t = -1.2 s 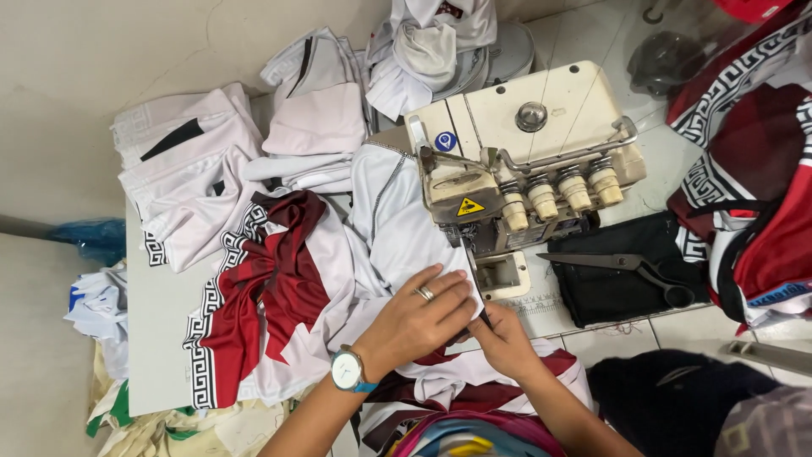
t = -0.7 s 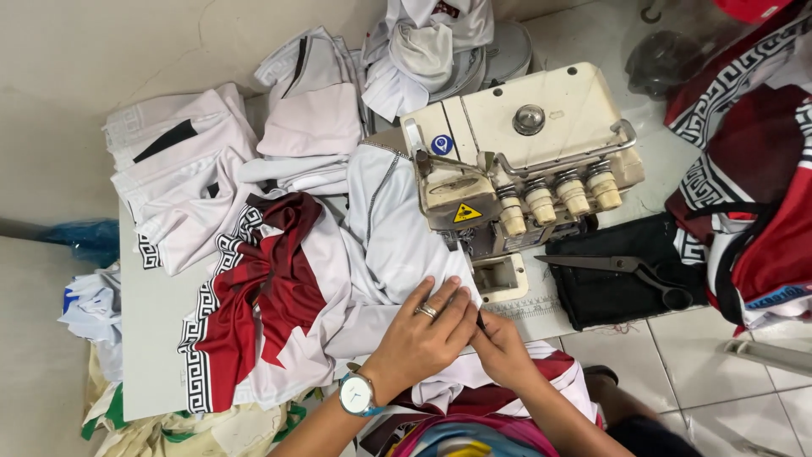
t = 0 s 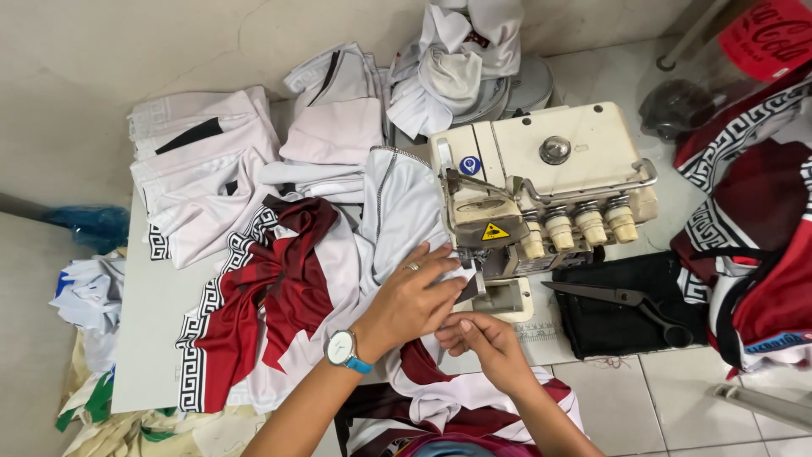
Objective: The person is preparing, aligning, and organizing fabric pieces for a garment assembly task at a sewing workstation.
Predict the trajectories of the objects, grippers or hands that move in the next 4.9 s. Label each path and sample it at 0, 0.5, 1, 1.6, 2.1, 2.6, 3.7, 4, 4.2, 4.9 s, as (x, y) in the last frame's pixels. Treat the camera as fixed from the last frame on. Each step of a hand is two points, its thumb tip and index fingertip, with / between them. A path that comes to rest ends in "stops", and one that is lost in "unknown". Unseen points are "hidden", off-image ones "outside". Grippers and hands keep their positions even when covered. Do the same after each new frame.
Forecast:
white and maroon jersey with Greek-key trim: (349, 292) (353, 295) (340, 309) (344, 319) (346, 324) (358, 349) (359, 394) (347, 410) outside (486, 390)
large black tailor's scissors: (631, 298) (631, 298) (617, 301) (576, 311) (591, 305) (631, 302) (640, 289) stops
left hand: (459, 291)/(461, 285) (450, 263)/(437, 250) (429, 238)/(409, 196) (396, 284)/(401, 280) (486, 423)/(497, 423) (339, 298)/(333, 298) outside/(277, 449) outside outside (414, 430)/(405, 406)
right hand: (463, 323)/(444, 323) (522, 327)/(507, 315) (597, 305)/(587, 282) (487, 289)/(502, 282) (525, 293)/(539, 293) (551, 316)/(556, 287) (529, 319)/(521, 312) (596, 298)/(581, 292) (671, 439)/(645, 332) (783, 355)/(767, 352)

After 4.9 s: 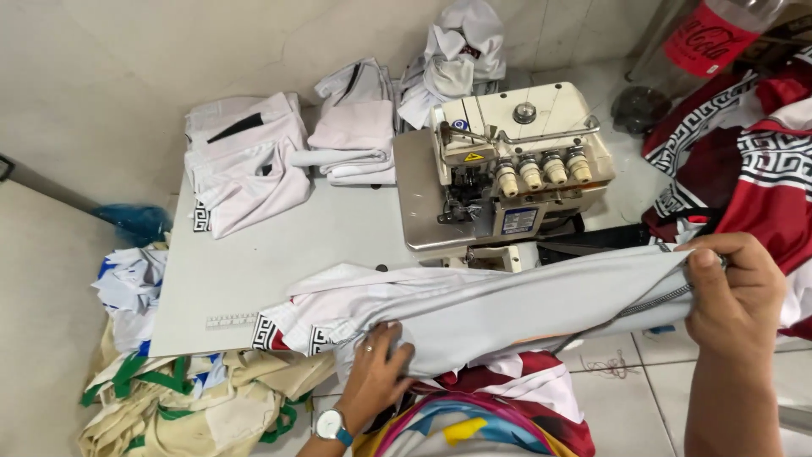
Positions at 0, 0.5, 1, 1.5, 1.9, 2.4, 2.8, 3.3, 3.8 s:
white and maroon jersey with Greek-key trim: (476, 317) (369, 366) (504, 409) (359, 335) (402, 346) (386, 343) (373, 349) (374, 339) (382, 336)
left hand: (415, 377)/(407, 350) (107, 358)/(137, 338) outside (321, 428)/(320, 416) (335, 308)/(332, 299) (323, 310)/(320, 298) (309, 316)/(319, 302) (309, 291)/(309, 281) (311, 257)/(312, 259)
right hand: (700, 246)/(692, 251) (573, 389)/(553, 394) (767, 284)/(695, 241) (410, 340)/(380, 314) (534, 384)/(522, 384) (356, 292)/(339, 293) (353, 321)/(346, 314) (360, 328)/(363, 323) (388, 299)/(380, 291)

